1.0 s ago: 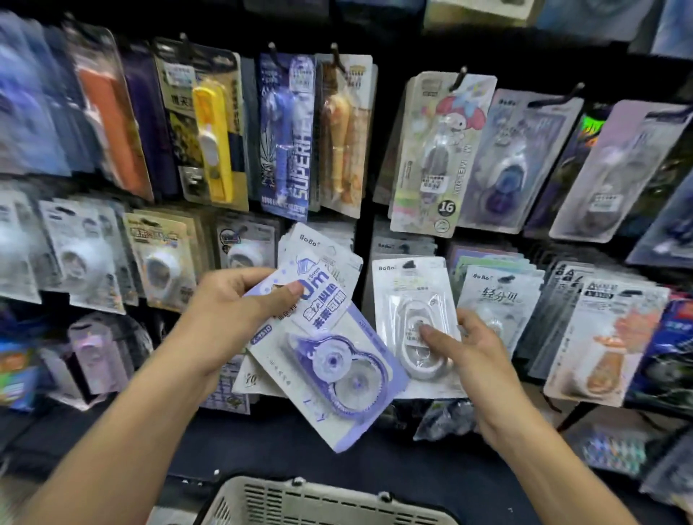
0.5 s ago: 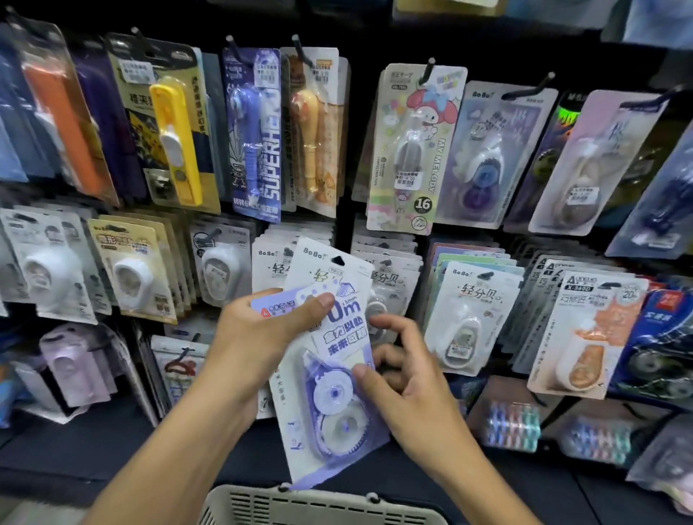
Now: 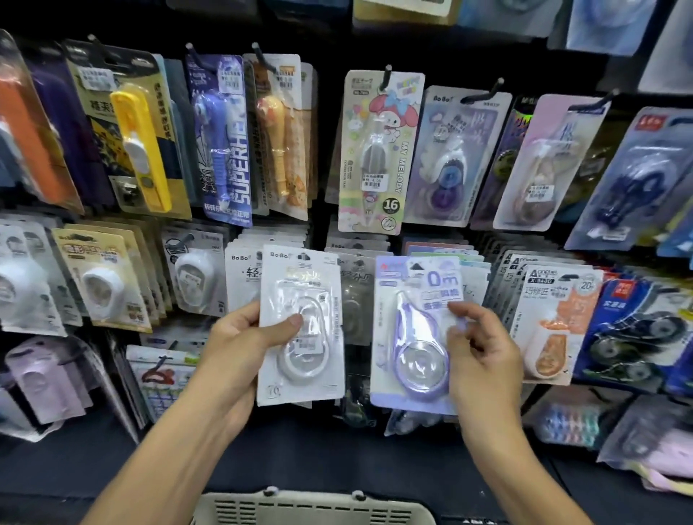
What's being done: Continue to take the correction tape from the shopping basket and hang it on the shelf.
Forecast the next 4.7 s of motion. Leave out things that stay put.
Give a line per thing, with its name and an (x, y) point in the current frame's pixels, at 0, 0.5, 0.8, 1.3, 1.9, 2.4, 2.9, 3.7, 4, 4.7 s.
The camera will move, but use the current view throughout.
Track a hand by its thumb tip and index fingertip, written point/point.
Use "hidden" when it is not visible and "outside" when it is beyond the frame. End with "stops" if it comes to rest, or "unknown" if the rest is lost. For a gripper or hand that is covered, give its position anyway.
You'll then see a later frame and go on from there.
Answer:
purple correction tape pack: (417, 333) (460, 339) (468, 333) (434, 347) (333, 332) (278, 323) (233, 325) (352, 329) (459, 333) (441, 311)
white BoBo correction tape pack: (301, 327) (336, 326) (356, 315) (353, 299) (380, 298) (380, 298) hidden hidden hidden hidden
white BoBo correction tape pack: hidden hidden hidden hidden (439, 316) (399, 326) (358, 329) (356, 312) (356, 307) (356, 307)
left hand: (304, 325)/(303, 302) (337, 330)/(335, 304) (351, 320)/(347, 299) (370, 306)/(347, 293) (329, 326)/(320, 295) (278, 315)/(267, 286) (235, 317)/(221, 289) (343, 334)/(341, 304) (321, 342)/(309, 295) (352, 359)/(356, 316)
right hand: (450, 328)/(441, 311) (497, 332)/(483, 315) (503, 331)/(492, 313) (461, 354)/(453, 336) (433, 325)/(468, 317) (406, 337)/(424, 310) (367, 328)/(369, 317) (364, 352)/(381, 299) (463, 349)/(475, 303) (424, 364)/(420, 330)

